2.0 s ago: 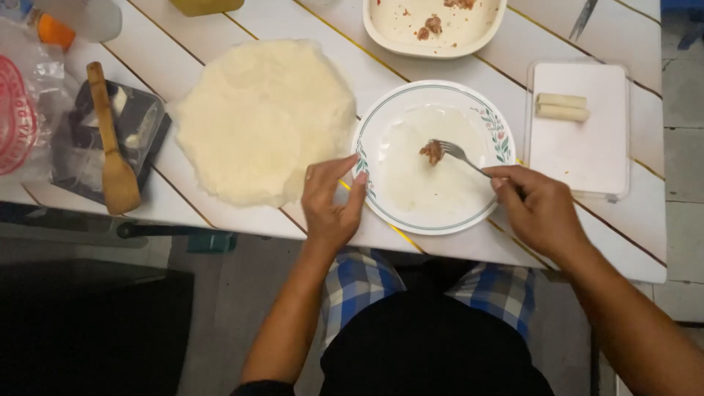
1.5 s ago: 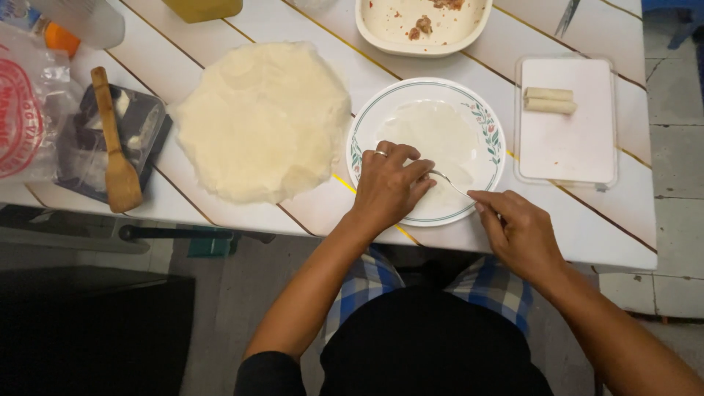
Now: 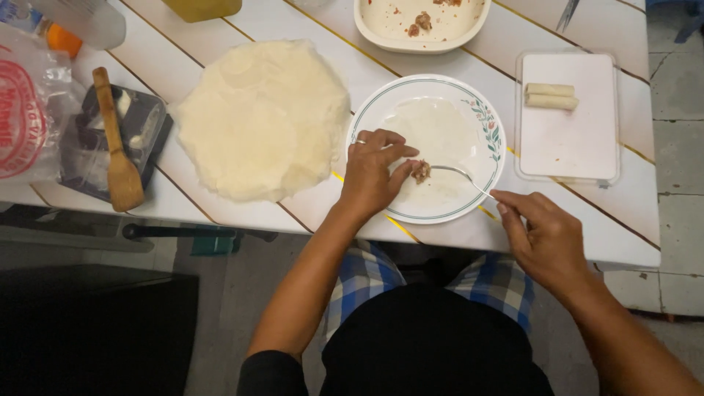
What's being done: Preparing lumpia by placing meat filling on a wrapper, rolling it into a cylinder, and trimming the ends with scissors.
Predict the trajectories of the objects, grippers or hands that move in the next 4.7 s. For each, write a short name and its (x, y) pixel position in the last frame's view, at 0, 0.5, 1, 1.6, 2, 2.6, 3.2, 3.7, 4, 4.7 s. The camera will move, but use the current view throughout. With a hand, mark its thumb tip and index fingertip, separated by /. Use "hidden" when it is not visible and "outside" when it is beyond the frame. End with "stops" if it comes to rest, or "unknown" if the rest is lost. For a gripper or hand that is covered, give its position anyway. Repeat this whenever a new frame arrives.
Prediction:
metal fork: (472, 183) (464, 190) (419, 199) (319, 190) (324, 185) (317, 188) stops
left hand: (413, 162)/(415, 155) (406, 183)/(420, 164) (416, 190)/(418, 180) (323, 194)/(328, 182) (336, 193)/(331, 175) (410, 183)/(414, 170) (406, 177)/(410, 172) (411, 181)/(411, 173) stops
right hand: (503, 209)/(492, 192) (487, 215)/(478, 200) (434, 228)/(425, 211) (448, 180)/(436, 159) (423, 176)/(415, 167) (426, 180)/(426, 172) (428, 181)/(424, 174) (428, 181)/(424, 169) (432, 180)/(427, 171) (437, 179)/(430, 169)

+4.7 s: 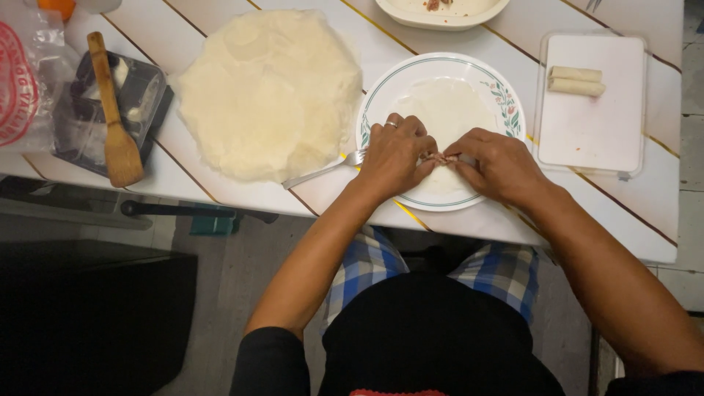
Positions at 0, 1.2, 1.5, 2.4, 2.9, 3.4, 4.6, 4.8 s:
small bit of ground meat: hidden hidden hidden (463, 147) (463, 149) (459, 149) (458, 145) (463, 118)
left hand: (430, 163)/(432, 156) (428, 165)/(431, 149) (429, 164)/(430, 155) (444, 163)/(444, 145) (419, 166)/(423, 146) (426, 164)/(430, 144) (433, 159)/(429, 158) (428, 159)/(429, 156)
right hand: (454, 163)/(447, 153) (455, 166)/(450, 155) (462, 162)/(451, 156) (472, 156)/(466, 145) (473, 156)/(468, 145) (469, 157)/(464, 147) (468, 153)/(464, 140) (467, 125)/(464, 114)

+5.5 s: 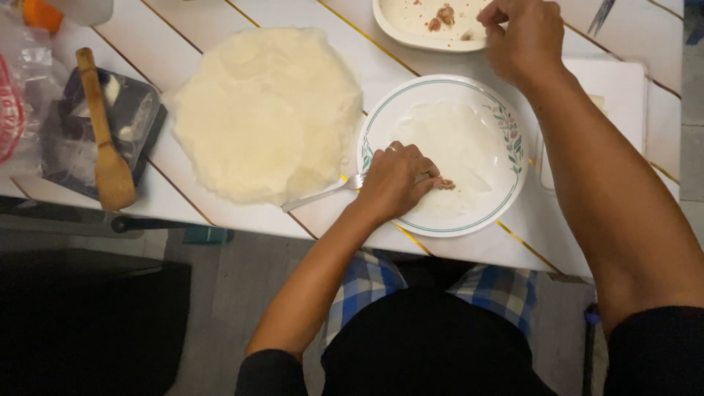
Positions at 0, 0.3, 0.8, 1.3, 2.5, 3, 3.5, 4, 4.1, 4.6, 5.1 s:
left hand: (441, 180)/(434, 179) (423, 175)/(434, 170) (435, 190)/(437, 176) (431, 189)/(433, 183) (418, 191)/(423, 178) (422, 186)/(425, 178) (424, 187)/(426, 174) (420, 187)/(420, 180) (419, 186)/(419, 179) (419, 183)/(421, 153) (415, 182)/(418, 167)
right hand: (496, 24)/(483, 21) (493, 107)/(485, 95) (454, 198)/(450, 178) (445, 192)/(445, 182) (445, 193)/(441, 178) (442, 193)/(439, 181) (436, 191)/(434, 178) (436, 191)/(433, 178) (441, 191)/(439, 177) (438, 191)/(428, 186) (454, 199)/(447, 181)

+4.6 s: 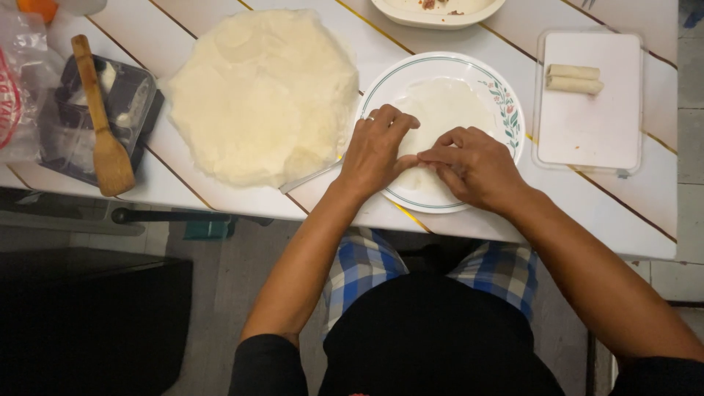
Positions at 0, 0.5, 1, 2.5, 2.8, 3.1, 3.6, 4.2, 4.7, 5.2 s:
left hand: (415, 158)/(416, 126) (410, 156)/(413, 140) (436, 163)/(434, 157) (422, 165)/(424, 159) (410, 146)/(415, 130) (399, 151)/(405, 139) (418, 168)/(421, 160) (416, 162)/(417, 159) stops
right hand: (433, 162)/(424, 159) (450, 170)/(442, 153) (449, 165)/(445, 156) (440, 168)/(436, 156) (465, 165)/(459, 144) (462, 164)/(453, 148) (435, 164)/(433, 155) (432, 162)/(429, 155) (438, 164)/(434, 157) (438, 157)/(435, 151)

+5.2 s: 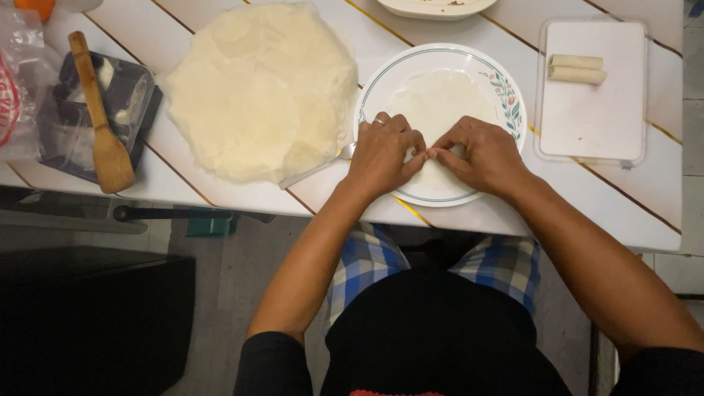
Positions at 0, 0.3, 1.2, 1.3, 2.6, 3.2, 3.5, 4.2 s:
left hand: (421, 154)/(419, 153) (423, 153)/(419, 150) (433, 158)/(432, 151) (431, 158)/(432, 152) (400, 140)/(406, 132) (413, 156)/(414, 153) (414, 155)/(415, 144) (405, 148)/(410, 139)
right hand: (438, 150)/(435, 144) (442, 149)/(437, 143) (449, 157)/(444, 150) (449, 156)/(445, 148) (469, 151)/(460, 137) (435, 156)/(432, 149) (436, 157)/(431, 144) (466, 149)/(459, 132)

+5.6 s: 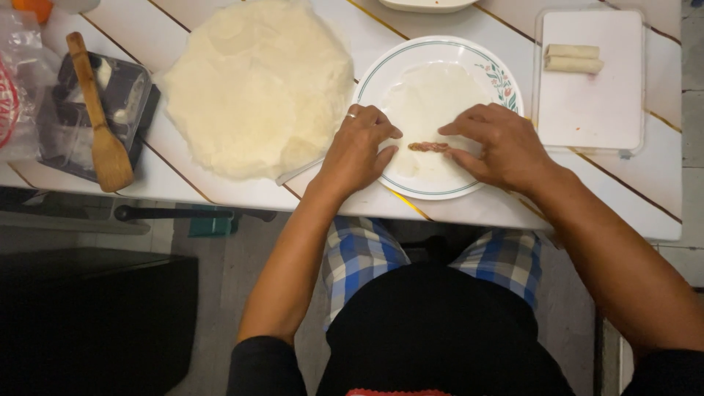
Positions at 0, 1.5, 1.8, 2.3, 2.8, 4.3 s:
left hand: (390, 148)/(397, 137) (379, 172)/(382, 149) (391, 173)/(396, 152) (398, 174)/(402, 151) (404, 168)/(406, 160) (398, 139)/(403, 126)
right hand: (448, 150)/(444, 133) (456, 168)/(457, 141) (467, 177)/(468, 152) (458, 162)/(453, 152) (459, 167)/(456, 154) (436, 150)/(430, 145)

